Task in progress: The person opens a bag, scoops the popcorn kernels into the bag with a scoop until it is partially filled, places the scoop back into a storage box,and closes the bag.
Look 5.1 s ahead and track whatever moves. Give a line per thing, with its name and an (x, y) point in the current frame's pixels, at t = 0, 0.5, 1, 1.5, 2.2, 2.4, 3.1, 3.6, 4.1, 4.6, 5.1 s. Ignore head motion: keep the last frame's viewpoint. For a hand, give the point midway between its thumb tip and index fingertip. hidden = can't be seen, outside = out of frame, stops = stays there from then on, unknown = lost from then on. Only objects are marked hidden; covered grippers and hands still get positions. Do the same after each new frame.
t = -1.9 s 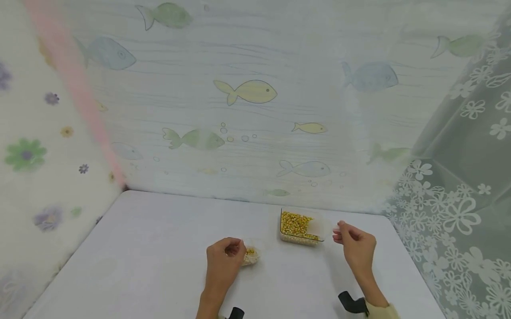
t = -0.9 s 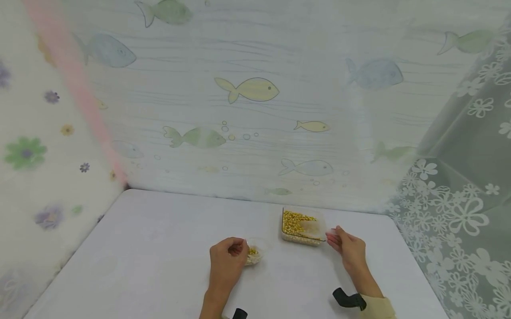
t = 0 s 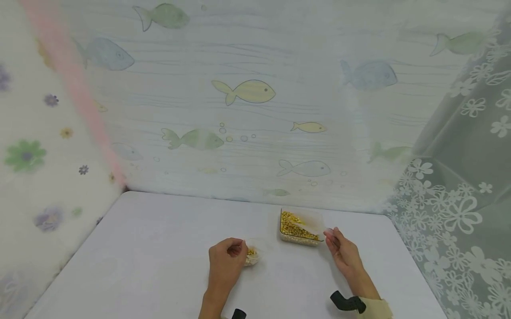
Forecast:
translucent plastic scoop: (307, 225) (303, 227) (287, 238) (271, 243) (293, 235) (305, 228) (322, 226) (317, 228) (312, 229) (309, 225) (306, 221)
right hand: (331, 228) (328, 228) (308, 231) (297, 230) (317, 226) (330, 222) (334, 218) (330, 221) (326, 226) (329, 228) (330, 225)

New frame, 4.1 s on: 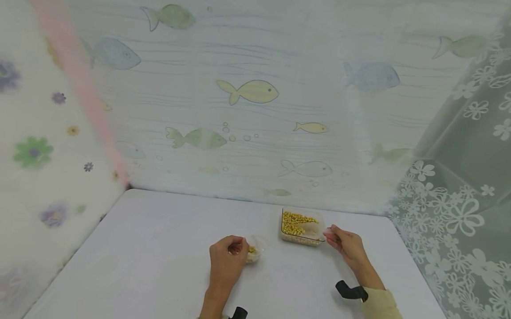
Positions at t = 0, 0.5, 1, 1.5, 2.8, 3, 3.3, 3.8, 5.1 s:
translucent plastic scoop: (313, 229) (310, 225) (307, 221) (300, 229) (272, 238) (280, 233) (303, 226) (320, 226) (312, 228)
right hand: (327, 227) (330, 228) (331, 225) (322, 228) (296, 226) (306, 222) (327, 219) (338, 220) (325, 226)

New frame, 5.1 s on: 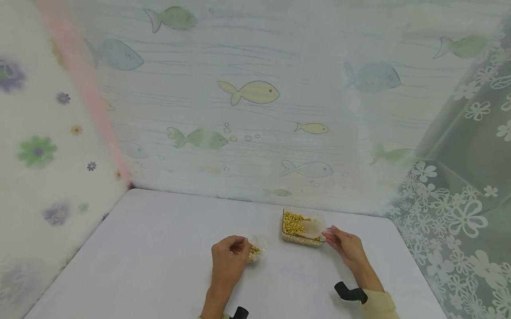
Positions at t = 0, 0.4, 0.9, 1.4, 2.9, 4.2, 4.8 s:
translucent plastic scoop: (313, 229) (310, 227) (309, 222) (302, 231) (270, 240) (313, 229) (306, 229)
right hand: (326, 227) (330, 230) (332, 228) (325, 231) (289, 227) (328, 223) (324, 228)

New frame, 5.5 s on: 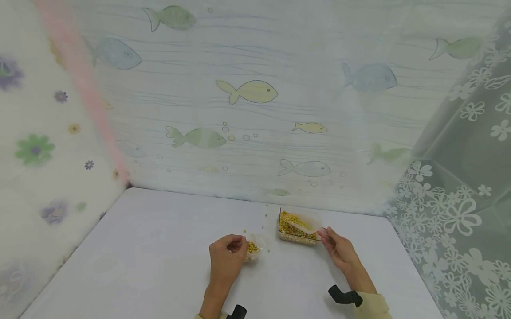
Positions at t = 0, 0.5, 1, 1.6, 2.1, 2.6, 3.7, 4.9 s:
translucent plastic scoop: (303, 225) (308, 220) (307, 222) (289, 235) (277, 242) (267, 240) (308, 227) (304, 225)
right hand: (324, 229) (330, 228) (327, 228) (309, 236) (301, 235) (293, 227) (331, 224) (279, 243)

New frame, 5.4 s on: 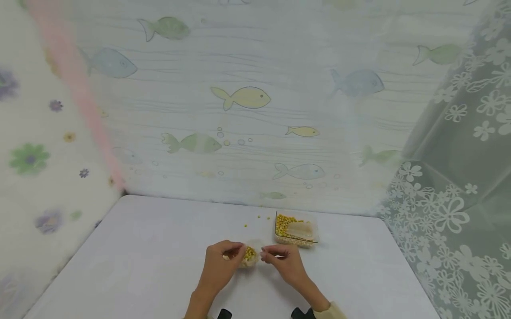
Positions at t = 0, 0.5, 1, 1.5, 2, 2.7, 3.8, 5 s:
clear plastic zip bag: (251, 254) (251, 253) (265, 250) (269, 241) (269, 241) stops
left hand: (244, 247) (242, 253) (254, 234) (259, 226) (257, 228) (262, 228) (270, 236) (259, 231)
right hand: (260, 251) (263, 243) (279, 234) (284, 229) (282, 230) (281, 231) (271, 236) (281, 234)

